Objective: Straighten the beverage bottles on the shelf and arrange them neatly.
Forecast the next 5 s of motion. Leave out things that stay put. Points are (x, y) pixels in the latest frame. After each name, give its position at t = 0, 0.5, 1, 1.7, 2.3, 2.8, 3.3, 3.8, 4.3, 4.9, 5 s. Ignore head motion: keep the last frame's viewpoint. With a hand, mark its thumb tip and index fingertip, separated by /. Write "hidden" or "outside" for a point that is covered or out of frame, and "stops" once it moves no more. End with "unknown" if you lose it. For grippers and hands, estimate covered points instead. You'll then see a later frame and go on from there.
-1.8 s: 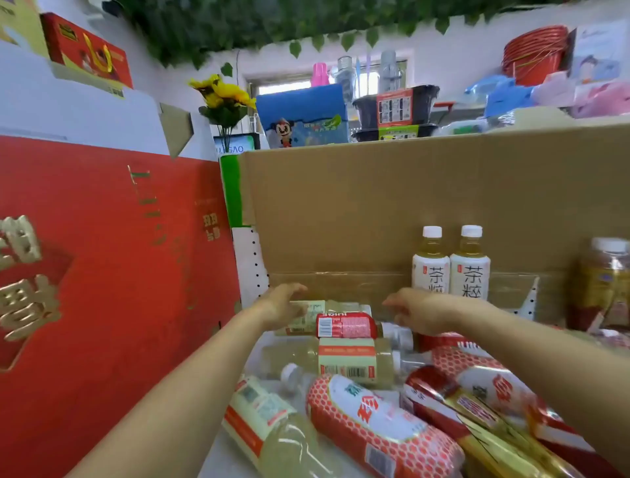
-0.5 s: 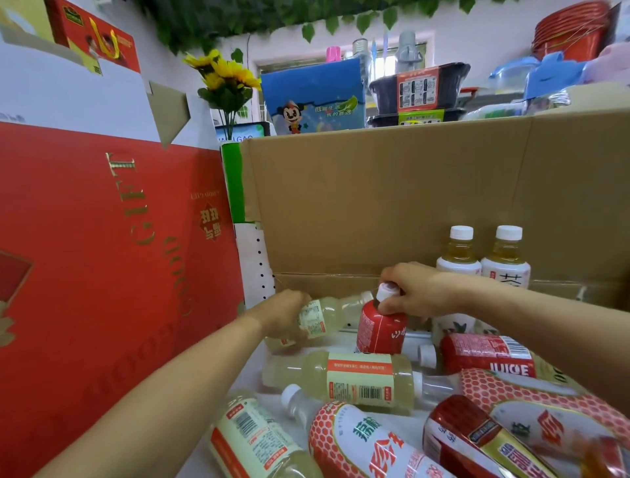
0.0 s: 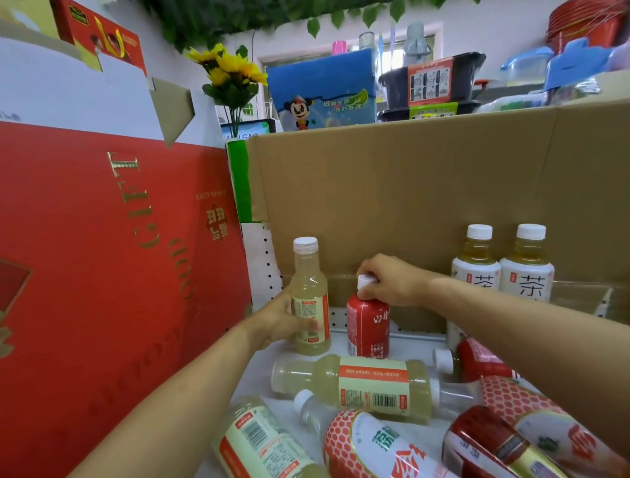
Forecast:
small red juice bottle: (368, 320) (381, 312) stops
pale yellow C100 bottle: (359, 386) (362, 386) (360, 327) (383, 340) (391, 326) stops
pale yellow C100 bottle: (266, 448) (266, 448) outside (282, 418) (276, 344) (274, 290) stops
pink patterned lychee soda bottle: (372, 445) (372, 445) (372, 445) (372, 445) (406, 471) (320, 407) (300, 393) (322, 425) (322, 425) (277, 374) (276, 375)
gold and red energy drink bottle: (497, 450) (497, 450) (497, 450) (497, 450) (497, 450) (497, 450) (532, 463) outside (403, 408) (368, 389) (369, 391)
left hand: (320, 331)/(318, 293) (298, 361)/(292, 334) (260, 417)/(288, 398) outside/(292, 387) (294, 361)/(260, 331) (353, 360)/(311, 315) (338, 379)/(269, 308) outside/(527, 457) outside/(435, 445) (318, 412)/(254, 342) (313, 412)/(243, 342)
right hand: (357, 294)/(359, 286) (347, 408)/(334, 377) (343, 351)/(356, 306) (373, 438)/(387, 415) outside/(361, 427) (300, 441)/(321, 354) outside/(497, 430) outside outside/(411, 422) (372, 431)/(366, 361) (427, 418)/(415, 357)

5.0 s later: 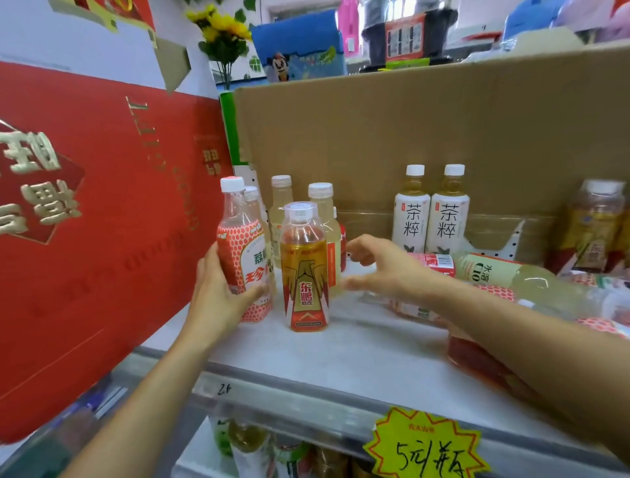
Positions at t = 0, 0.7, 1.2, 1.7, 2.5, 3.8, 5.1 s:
gold and red energy drink bottle: (304, 268) (302, 265) (287, 265) stops
pink patterned lychee soda bottle: (477, 294) (408, 261) (358, 253) (353, 255) (366, 246) stops
small red juice bottle: (433, 263) (433, 263) (433, 263) (421, 276) (498, 253) stops
gold and red energy drink bottle: (487, 365) (487, 365) (487, 365) (487, 365) (567, 384) (409, 276) (389, 246)
pale yellow C100 bottle: (517, 279) (517, 279) (517, 279) (517, 279) (517, 279) (512, 286) (492, 244)
left hand: (269, 284)/(224, 239) (325, 278)/(274, 213) (386, 279)/(322, 217) (377, 285)/(331, 238) (572, 411)/(549, 299) (451, 297)/(397, 256) outside/(556, 275)
right hand: (337, 281)/(341, 251) (363, 255)/(371, 223) (381, 238)/(389, 232) (391, 281)/(404, 257) (605, 382)/(565, 324) (535, 304)/(535, 272) (560, 253)/(565, 251)

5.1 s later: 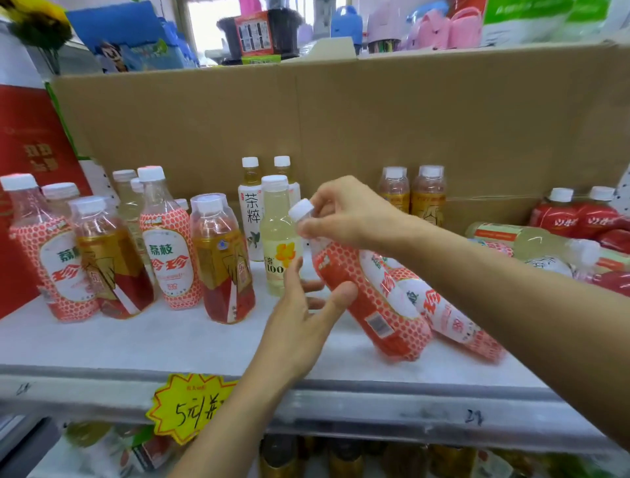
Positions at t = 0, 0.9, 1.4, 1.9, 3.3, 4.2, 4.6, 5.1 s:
pink patterned lychee soda bottle: (364, 288) (255, 267) (218, 266) (229, 278) stops
pink patterned lychee soda bottle: (448, 315) (367, 278) (285, 255) (278, 257) stops
lychee soda bottle with portrait label: (427, 266) (427, 266) (427, 266) (413, 264) (366, 229) (389, 209) stops
lychee soda bottle with portrait label: (470, 252) (470, 252) (470, 252) (470, 252) (440, 244) (433, 207) stops
white-label tea bottle: hidden (526, 286) (526, 286) (526, 286) (526, 286) (526, 286) (547, 282) (524, 304)
pink vitamin water bottle: hidden (567, 325) (567, 325) (567, 325) (567, 325) (567, 325) (596, 332) outside
left hand: (354, 282)/(311, 247) (291, 286)/(236, 241) (255, 283)/(195, 239) (380, 256)/(353, 237) (388, 222)/(349, 194) (463, 234)/(437, 186) (560, 272)/(506, 270) (554, 305)/(490, 293)
right hand: (299, 229)/(315, 227) (338, 292)/(351, 252) (270, 285)/(290, 230) (407, 287)/(409, 249) (434, 262)/(423, 223) (527, 242)/(504, 224) outside/(627, 303) outside

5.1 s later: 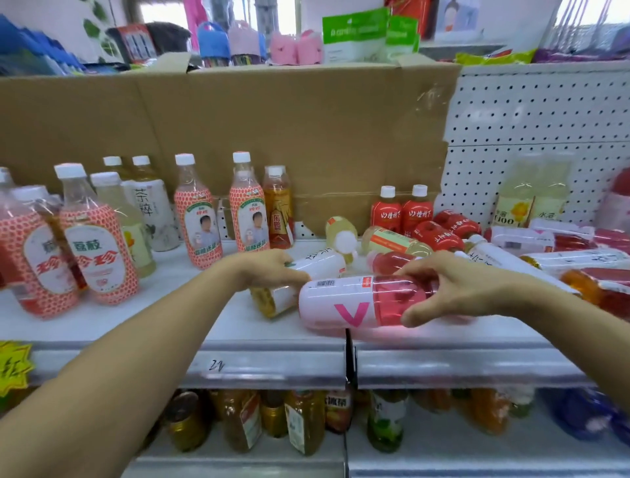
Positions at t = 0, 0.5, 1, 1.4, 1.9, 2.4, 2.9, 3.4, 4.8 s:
white-label tea bottle: (300, 279) (260, 272) (186, 241) (176, 238) (174, 235) (178, 239) stops
pink vitamin water bottle: (364, 302) (341, 262) (271, 253) (230, 244) stops
pale yellow C100 bottle: (342, 238) (342, 238) (342, 238) (342, 238) (285, 246) (299, 227) (297, 213) (298, 222) (298, 222)
pink vitamin water bottle: (399, 264) (399, 264) (399, 264) (399, 264) (399, 264) (399, 264) (430, 282) (393, 262) (351, 220)
pale yellow C100 bottle: (399, 243) (399, 243) (399, 243) (399, 243) (399, 243) (399, 243) (399, 243) (399, 243) (386, 219)
left hand: (317, 279)/(295, 273) (259, 280)/(263, 272) (206, 265)/(183, 236) (205, 265)/(167, 230) (211, 264)/(155, 228) (323, 249)/(278, 203) (322, 241)/(277, 207) (420, 236)/(373, 241) (370, 218)/(341, 179)
right hand: (399, 324)/(394, 301) (345, 245)/(356, 228) (251, 233)/(258, 208) (227, 212)/(231, 205) (283, 249)/(278, 230) (290, 192)/(297, 190) (417, 283)/(418, 249) (391, 283)/(397, 243) (378, 190)/(390, 190)

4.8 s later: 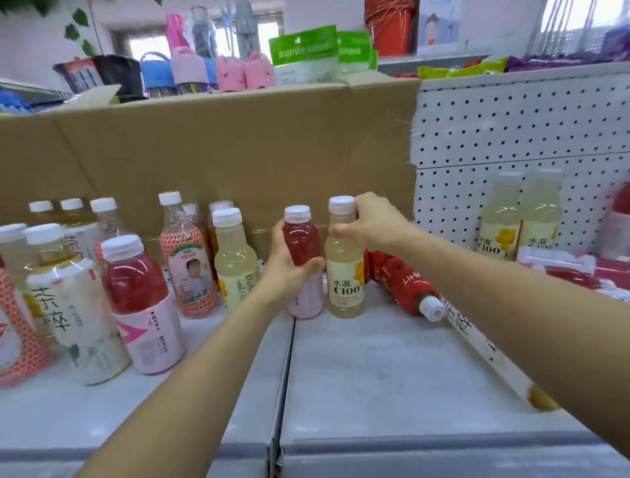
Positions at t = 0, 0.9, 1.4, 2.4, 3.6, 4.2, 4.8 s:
small red juice bottle: (408, 286) (419, 284) (409, 268) (410, 259) stops
small red juice bottle: hidden (435, 261) (431, 259) (428, 248) stops
white-label tea bottle: (497, 355) (497, 355) (497, 355) (503, 347) (406, 251) stops
gold and red energy drink bottle: (629, 358) (629, 358) (629, 358) (629, 358) (572, 338) (430, 310) (425, 315)
white-label tea bottle: (574, 312) (574, 312) (574, 312) (574, 312) hidden (579, 320) (596, 310)
left hand: (323, 260)/(289, 216) (415, 318)/(413, 277) (419, 245)/(392, 248) (520, 298)/(440, 294) outside/(595, 296) (497, 321)/(422, 272) (601, 338)/(561, 270)
right hand: (328, 229)/(344, 226) (479, 289)/(437, 248) (447, 275)/(430, 258) (550, 281)/(517, 275) outside/(611, 324) outside/(620, 293) outside/(607, 290)

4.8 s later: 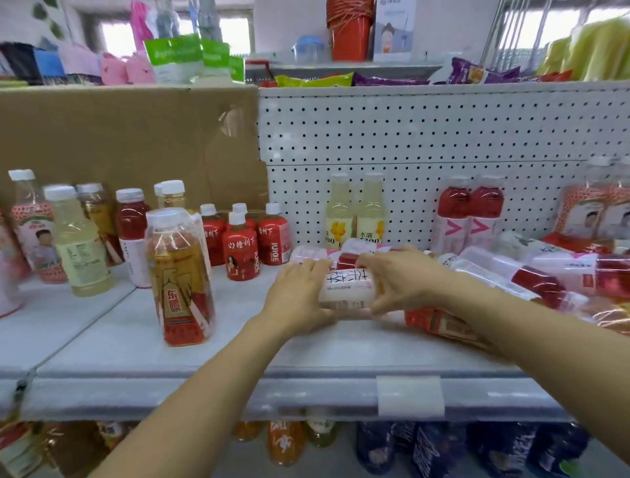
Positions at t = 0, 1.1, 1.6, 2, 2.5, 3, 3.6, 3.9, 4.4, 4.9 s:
white-label tea bottle: (349, 288) (259, 247) stops
pink vitamin water bottle: (325, 257) (320, 254) (303, 243) (303, 236) stops
pink vitamin water bottle: (369, 247) (369, 247) (369, 247) (369, 247) (392, 266) (370, 239) (402, 233) stops
white-label tea bottle: (482, 277) (482, 277) (482, 277) (482, 277) (497, 284) (468, 258) (460, 227) (493, 220) stops
gold and red energy drink bottle: (453, 327) (453, 327) (453, 327) (453, 327) (453, 327) (453, 327) (453, 327) (471, 333) (443, 278) (376, 274)
gold and red energy drink bottle: hidden hidden hidden hidden (594, 339) (594, 339) (594, 339) (594, 339) (605, 329) (575, 315)
left hand: (341, 309)/(331, 255) (286, 277)/(232, 231) (276, 275)/(225, 229) (353, 269)/(347, 225) (403, 278)/(398, 241) (390, 246)/(376, 231) (437, 259)/(398, 222) (515, 362)/(491, 287) (511, 306)/(451, 264) (435, 286)/(385, 258)
right hand: (363, 307)/(355, 271) (327, 240)/(340, 228) (284, 200)/(302, 199) (384, 217)/(388, 216) (446, 280)/(469, 270) (432, 260)/(439, 248) (432, 240)/(434, 225) (485, 269)/(472, 266) (592, 337)/(561, 299) (572, 345)/(540, 293)

